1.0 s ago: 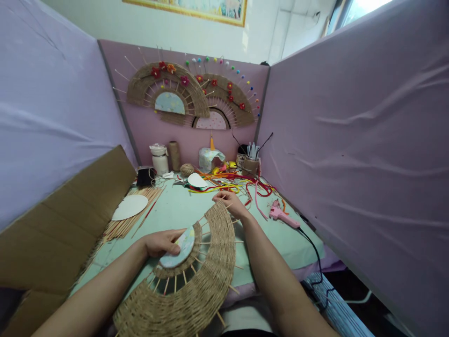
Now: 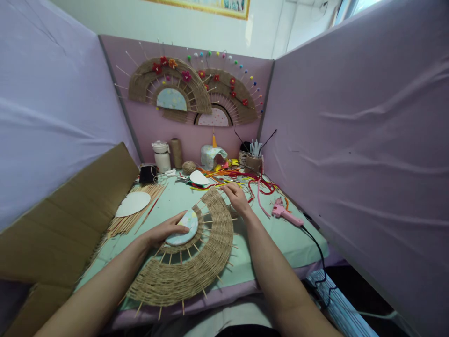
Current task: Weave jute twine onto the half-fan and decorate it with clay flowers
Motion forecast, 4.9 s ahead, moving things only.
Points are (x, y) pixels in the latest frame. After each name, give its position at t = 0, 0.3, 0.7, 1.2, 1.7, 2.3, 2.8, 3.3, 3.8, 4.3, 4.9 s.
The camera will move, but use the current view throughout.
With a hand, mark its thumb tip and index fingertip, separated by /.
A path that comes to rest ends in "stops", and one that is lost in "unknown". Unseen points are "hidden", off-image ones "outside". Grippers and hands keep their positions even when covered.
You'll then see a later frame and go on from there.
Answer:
woven jute half-fan: (198, 253) (198, 251) (199, 241) (199, 233) (197, 227) (197, 232) (198, 231) (197, 227) (195, 220) (194, 218) (191, 213)
strand of jute twine: (231, 211) (232, 212) hidden hidden hidden (232, 196) (233, 195) (229, 199) (226, 203) stops
left hand: (190, 230)/(194, 212) (191, 229)/(195, 212) (189, 223)/(192, 206) (189, 218)/(190, 205) (186, 214)/(185, 201) (185, 219)/(185, 201) (187, 217)/(186, 199) (184, 215)/(182, 199) (184, 210)/(181, 198) (181, 208)/(178, 195) (177, 204)/(176, 194)
right hand: (223, 186)/(220, 190) (224, 185)/(222, 190) (232, 178)/(222, 189) (227, 181)/(224, 191) (226, 184)/(223, 191) (229, 182)/(229, 184) (230, 181)/(230, 183) (224, 184)/(224, 188) (223, 185)/(223, 191) (224, 185)/(222, 191) (220, 188)/(218, 186)

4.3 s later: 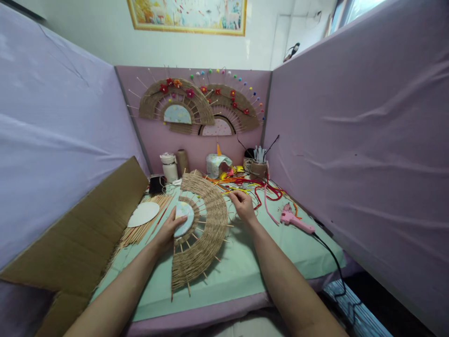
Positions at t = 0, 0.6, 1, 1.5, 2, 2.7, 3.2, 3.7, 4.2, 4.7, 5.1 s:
woven jute half-fan: (201, 227) (198, 221) (197, 218) (195, 213) (202, 197) (195, 198) (189, 194) (187, 194) (189, 193) (183, 192) (177, 191)
left hand: (189, 216)/(186, 204) (185, 213)/(183, 203) (185, 212)/(182, 203) (182, 209)/(178, 200) (191, 200)/(191, 196) (189, 206)/(191, 198) (186, 203)/(186, 196) (184, 204)/(184, 196) (190, 205)/(193, 198) (193, 206)/(195, 199) (188, 203)/(190, 197)
right hand: (229, 193)/(228, 198) (225, 196)/(223, 193) (226, 196)/(224, 196) (223, 198)/(222, 200) (229, 191)/(227, 190) (228, 192)/(227, 194) (225, 195)/(223, 198) (223, 196)/(219, 201) (223, 197)/(221, 200) (225, 196)/(222, 198) (226, 195)/(224, 197)

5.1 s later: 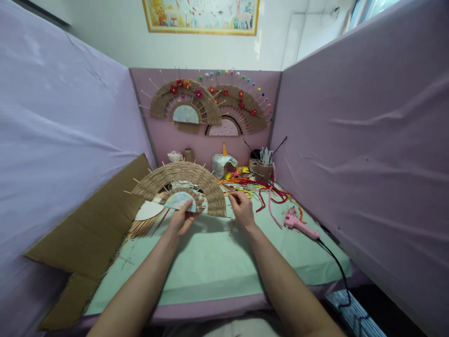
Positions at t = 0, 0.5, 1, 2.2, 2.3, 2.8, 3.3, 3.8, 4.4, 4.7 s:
woven jute half-fan: (182, 188) (178, 187) (173, 186) (173, 186) (175, 187) (182, 189) (173, 187) (170, 187) (171, 187) (175, 187)
strand of jute twine: (233, 217) (230, 214) (231, 218) (228, 221) (229, 221) (228, 222) (224, 222) (225, 212) (223, 222) (222, 221)
left hand: (192, 200)/(194, 194) (186, 199)/(189, 191) (185, 197)/(186, 189) (181, 197)/(182, 188) (182, 197)/(184, 189) (185, 199)/(188, 192) (178, 197)/(183, 190) (176, 196)/(181, 190) (177, 197)/(182, 190) (181, 198)/(186, 192)
right hand: (230, 194)/(227, 196) (226, 197)/(224, 198) (225, 199)/(224, 202) (220, 204)/(218, 207) (219, 205)/(218, 207) (219, 207)/(219, 210) (214, 223)/(213, 222) (216, 228)/(211, 234) (217, 224)/(218, 227) (217, 213)/(214, 206)

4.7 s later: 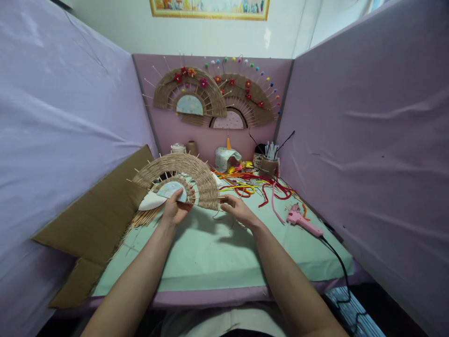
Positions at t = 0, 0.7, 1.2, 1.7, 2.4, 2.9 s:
right hand: (219, 206)/(216, 200) (223, 200)/(224, 204) (219, 204)/(221, 213) (219, 206)/(220, 212) (221, 203)/(222, 203) (216, 212)/(216, 212)

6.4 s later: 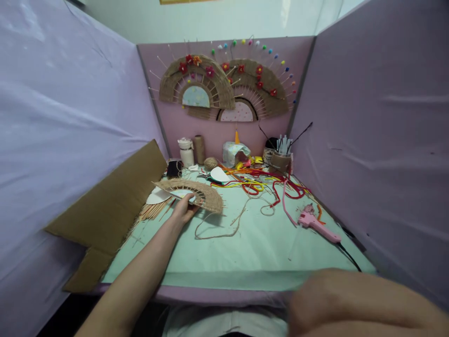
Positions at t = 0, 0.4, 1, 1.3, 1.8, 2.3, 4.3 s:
ball of jute twine: (210, 164) (210, 164) (208, 164) (213, 154) (211, 186) (210, 197) (210, 162)
left hand: (194, 195)/(194, 192) (198, 199)/(204, 205) (201, 201)/(202, 210) (201, 199)/(201, 207) (195, 194)/(199, 186) (201, 197)/(202, 192) (182, 200)/(177, 199)

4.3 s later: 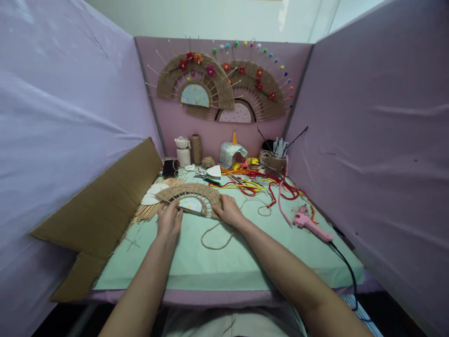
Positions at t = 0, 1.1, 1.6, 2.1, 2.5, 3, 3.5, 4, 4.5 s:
woven jute half-fan: (192, 198) (185, 166) (186, 165) (180, 166) (179, 169) (184, 173) (193, 188) (191, 186) (188, 186)
left hand: (181, 201)/(175, 200) (186, 179)/(188, 173) (186, 179)/(184, 172) (179, 179)/(181, 171) (178, 181)/(182, 173) (181, 184)/(185, 176) (212, 193)/(217, 193) (218, 192)/(224, 193) (215, 190)/(212, 196)
right hand: (213, 206)/(217, 196) (230, 183)/(229, 182) (228, 185)/(228, 188) (218, 194)/(215, 192) (216, 195)/(214, 201) (222, 190)/(221, 202) (224, 190)/(225, 202) (220, 193)/(218, 204) (212, 212)/(217, 220)

